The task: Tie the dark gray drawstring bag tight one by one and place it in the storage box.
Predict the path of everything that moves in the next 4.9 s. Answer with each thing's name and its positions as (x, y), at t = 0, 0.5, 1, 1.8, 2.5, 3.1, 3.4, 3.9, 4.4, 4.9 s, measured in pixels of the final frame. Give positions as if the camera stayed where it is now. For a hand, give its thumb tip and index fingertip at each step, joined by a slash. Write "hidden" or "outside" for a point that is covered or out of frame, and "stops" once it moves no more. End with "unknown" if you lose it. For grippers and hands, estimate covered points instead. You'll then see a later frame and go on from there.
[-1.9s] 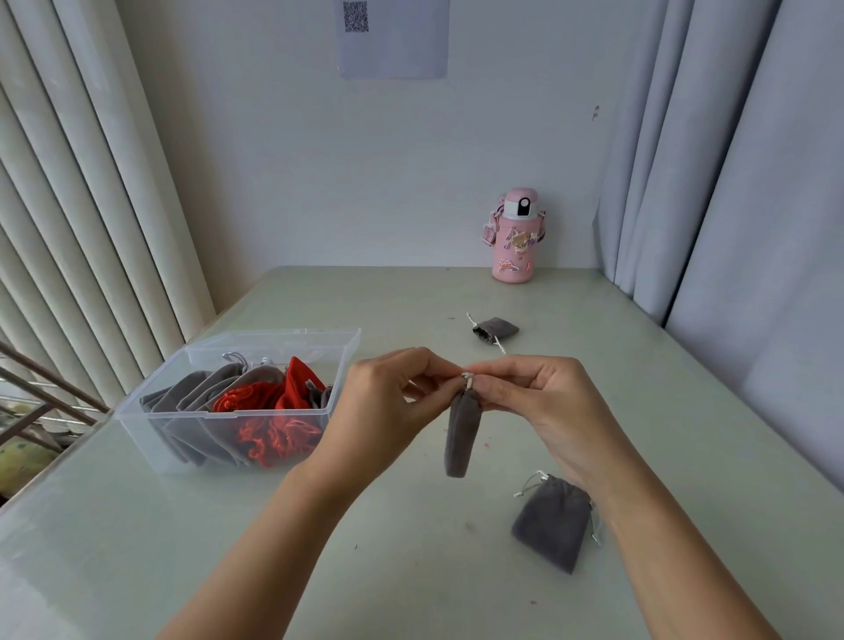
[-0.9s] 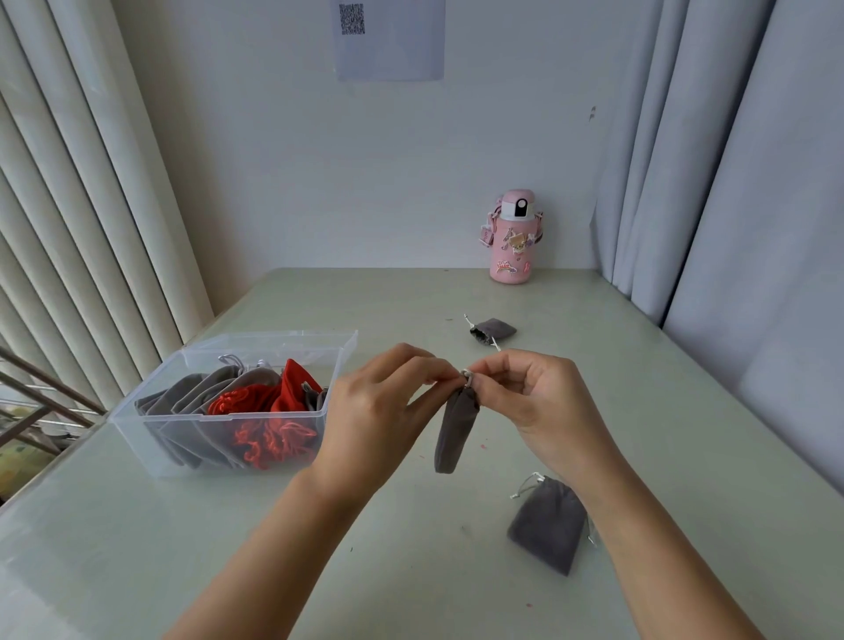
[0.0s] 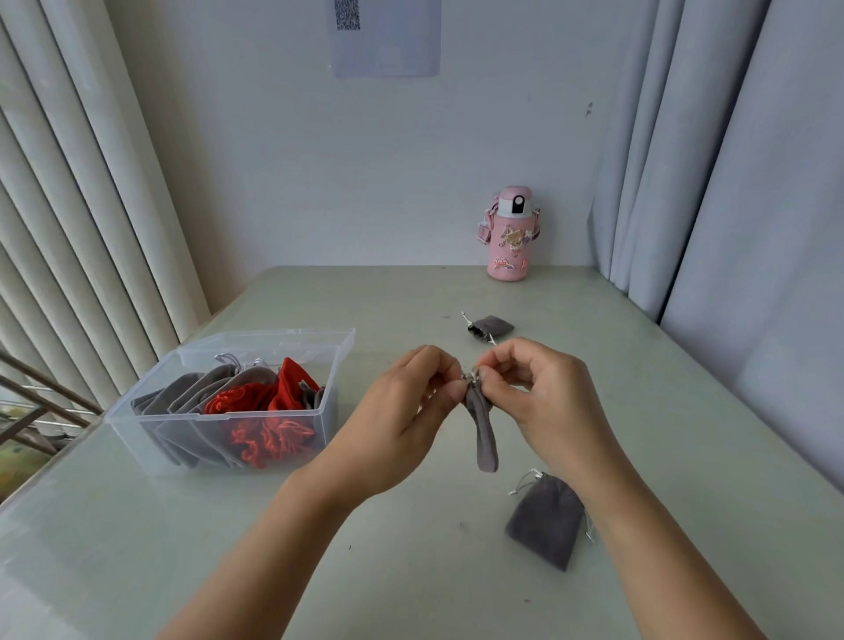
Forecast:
dark gray drawstring bag: (483, 429) (474, 438) (451, 415) (330, 302) (322, 340) (323, 360) (325, 367) (310, 394) (308, 401) hidden
left hand: (465, 381)/(460, 391) (457, 381)/(444, 389) (457, 364)/(446, 382) (330, 331)/(320, 318) (312, 361)/(318, 346) (311, 353)/(313, 360) (314, 357)/(317, 366) (302, 389)/(300, 375) (307, 414)/(330, 411) (315, 410)/(326, 391)
right hand: (478, 370)/(477, 374) (454, 380)/(451, 386) (467, 364)/(467, 369) (427, 437)/(432, 420) (422, 445)/(427, 434) (427, 440)/(425, 434) (430, 439)/(426, 437) (433, 440)/(429, 442) (435, 440)/(429, 441) (516, 419)/(504, 412)

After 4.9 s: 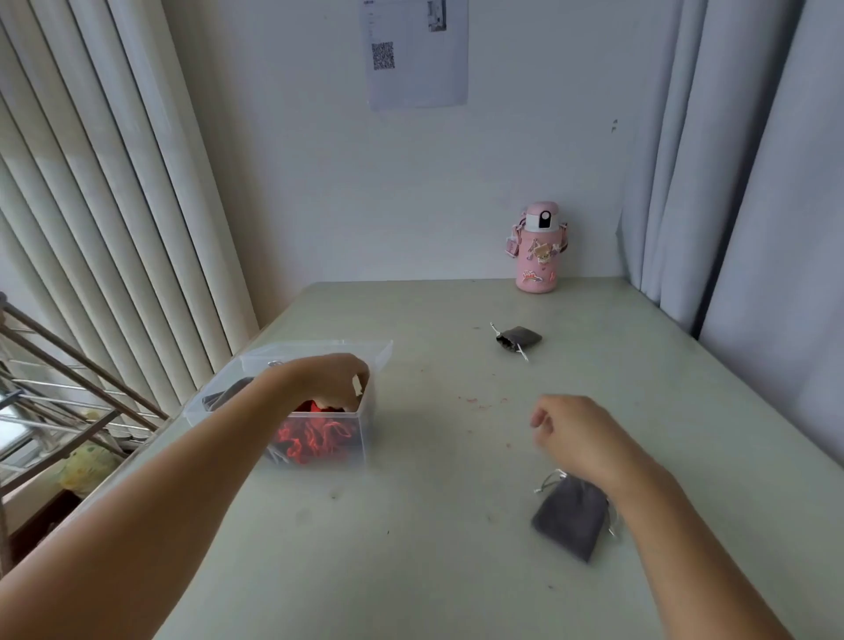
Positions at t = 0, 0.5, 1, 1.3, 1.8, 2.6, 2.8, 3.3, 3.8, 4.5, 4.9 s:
dark gray drawstring bag: (572, 516) (545, 479) (532, 427) (478, 406) (455, 412) (478, 457) (474, 448) (496, 430) (462, 446) (458, 417) (513, 436)
left hand: (357, 411)/(365, 395) (472, 405)/(444, 414) (486, 397)/(505, 410) (441, 371)/(459, 374) (423, 363)/(430, 369) (487, 392)/(500, 424) (472, 380)/(491, 413) (474, 397)/(481, 391) (470, 396)/(468, 394) (469, 391)/(461, 393) (483, 405)/(470, 410)
right hand: (542, 422)/(530, 416) (543, 460)/(554, 451) (487, 401)/(488, 388) (499, 392)/(480, 378) (504, 391)/(526, 423) (469, 398)/(466, 369) (464, 406)/(459, 399) (480, 389)/(480, 400) (479, 391)/(460, 383) (512, 401)/(481, 399) (542, 401)/(523, 405)

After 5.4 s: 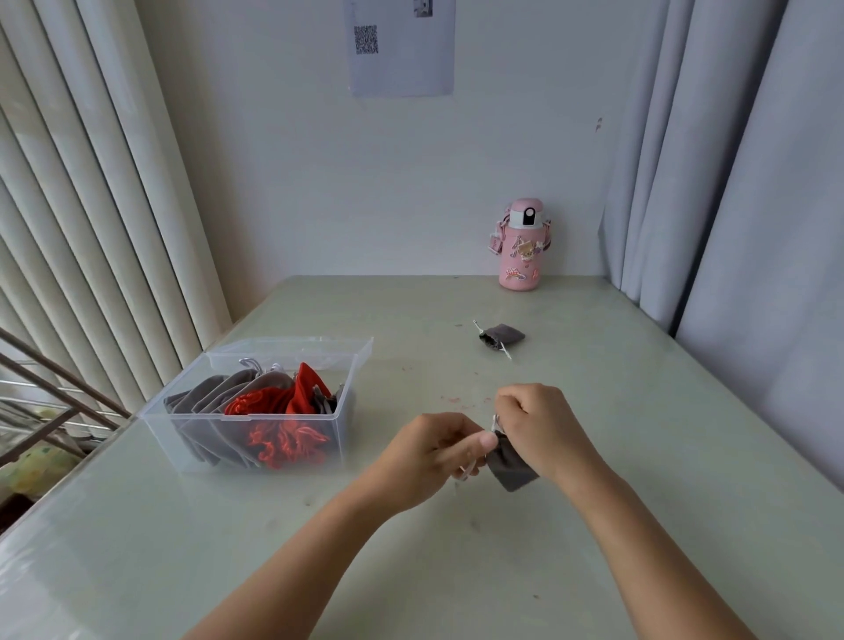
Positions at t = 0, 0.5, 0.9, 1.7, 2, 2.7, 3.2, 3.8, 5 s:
dark gray drawstring bag: (510, 463) (487, 439) (464, 393) (469, 359) (467, 401) (442, 428) (445, 438) (455, 441) (441, 445)
left hand: (500, 439)/(487, 457) (450, 379)/(448, 420) (430, 376)/(446, 364) (443, 382)/(454, 377) (451, 393)/(450, 387) (437, 378)/(445, 379) (442, 376)/(447, 378) (449, 388)/(457, 386) (442, 384)/(448, 391)
right hand: (508, 403)/(520, 420) (488, 369)/(503, 409) (503, 386)/(472, 383) (460, 382)/(457, 370) (452, 397)/(454, 391) (445, 389)/(446, 388) (447, 382)/(451, 383) (452, 380)/(451, 378) (445, 392)/(445, 369)

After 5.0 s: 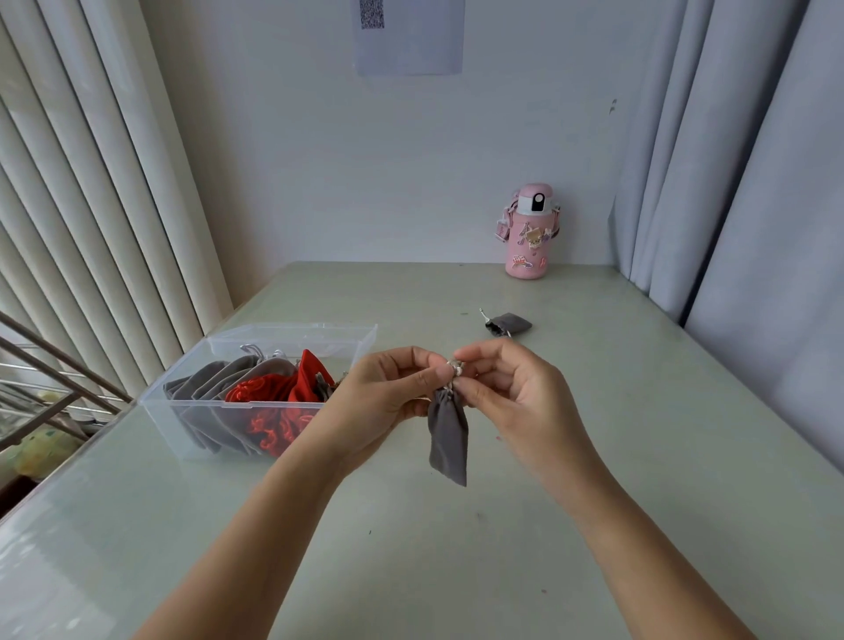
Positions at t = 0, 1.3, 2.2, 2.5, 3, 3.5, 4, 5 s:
dark gray drawstring bag: (448, 437) (459, 418) (468, 396) (453, 398) (468, 384) (468, 405) (484, 419) (481, 422)
left hand: (450, 373)/(457, 381) (444, 371)/(442, 374) (441, 382)/(454, 381) (404, 327)/(440, 382) (440, 370)/(449, 368) (453, 378)/(457, 368) (461, 386)/(458, 377) (467, 374)/(480, 363)
right hand: (453, 382)/(454, 358) (449, 380)/(449, 376) (485, 354)/(482, 355) (470, 365)/(473, 368) (477, 362)/(477, 361) (484, 366)/(477, 366) (458, 381)/(461, 370) (476, 368)/(470, 368)

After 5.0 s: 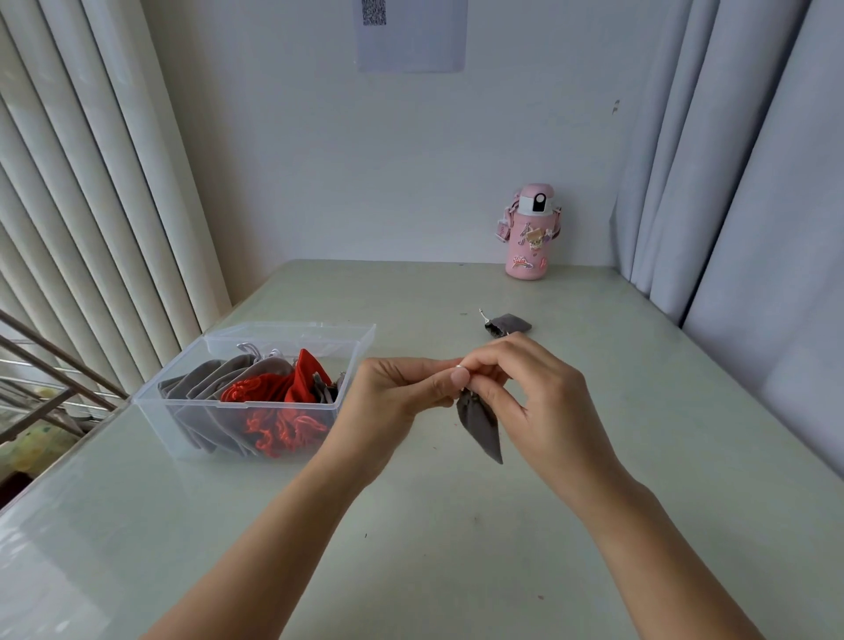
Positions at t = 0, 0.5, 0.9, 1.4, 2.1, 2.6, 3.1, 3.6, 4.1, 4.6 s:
dark gray drawstring bag: (480, 425) (488, 395) (484, 409) (485, 429) (461, 420) (451, 445) (454, 445) (453, 444) (449, 436) (446, 444)
left hand: (466, 376)/(479, 365) (464, 366)/(481, 348) (468, 379)/(471, 370) (459, 372)/(468, 380) (461, 376)/(472, 370) (467, 375)/(485, 381) (473, 381)/(481, 376) (469, 361)/(486, 385) (464, 367)/(474, 369) (469, 368)/(483, 383)
right hand: (475, 370)/(469, 370) (479, 360)/(473, 345) (470, 377)/(469, 364) (469, 368)/(470, 371) (460, 387)/(466, 387) (474, 395)/(466, 396) (470, 396)/(478, 404) (468, 390)/(467, 393) (479, 379)/(462, 393) (475, 399)/(472, 401)

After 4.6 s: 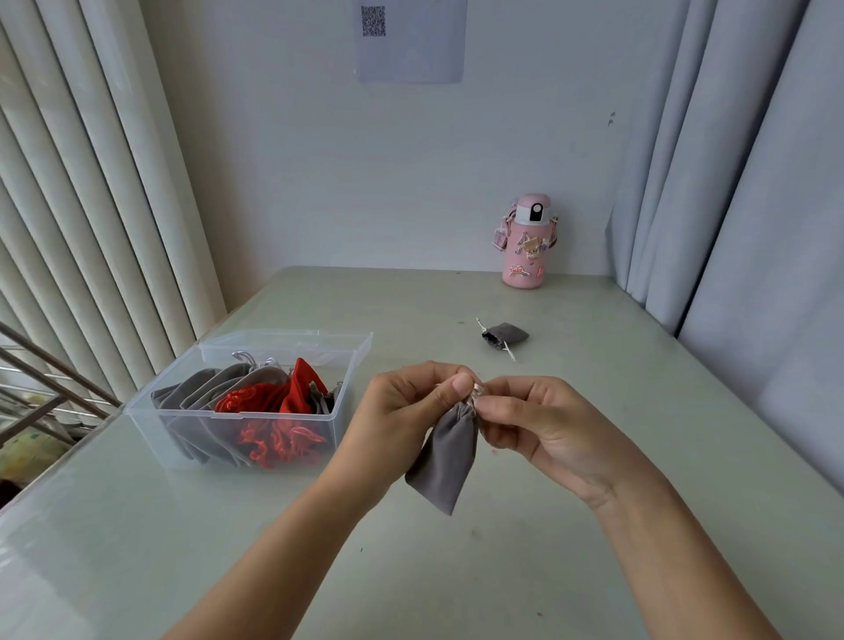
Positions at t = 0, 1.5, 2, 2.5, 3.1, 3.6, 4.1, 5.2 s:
dark gray drawstring bag: (444, 458) (464, 450) (472, 457) (471, 462) (469, 458) (471, 438) (461, 410) (496, 462)
left hand: (468, 380)/(482, 396) (469, 382)/(464, 403) (473, 397)/(470, 401) (461, 420)/(453, 426) (458, 413)/(453, 421) (453, 412)/(453, 414) (461, 402)/(462, 404) (470, 397)/(470, 399)
right hand: (473, 411)/(470, 414) (470, 390)/(465, 397) (478, 397)/(469, 403) (471, 424)/(478, 445) (469, 413)/(473, 428) (458, 413)/(458, 417) (473, 405)/(478, 404) (472, 396)/(470, 393)

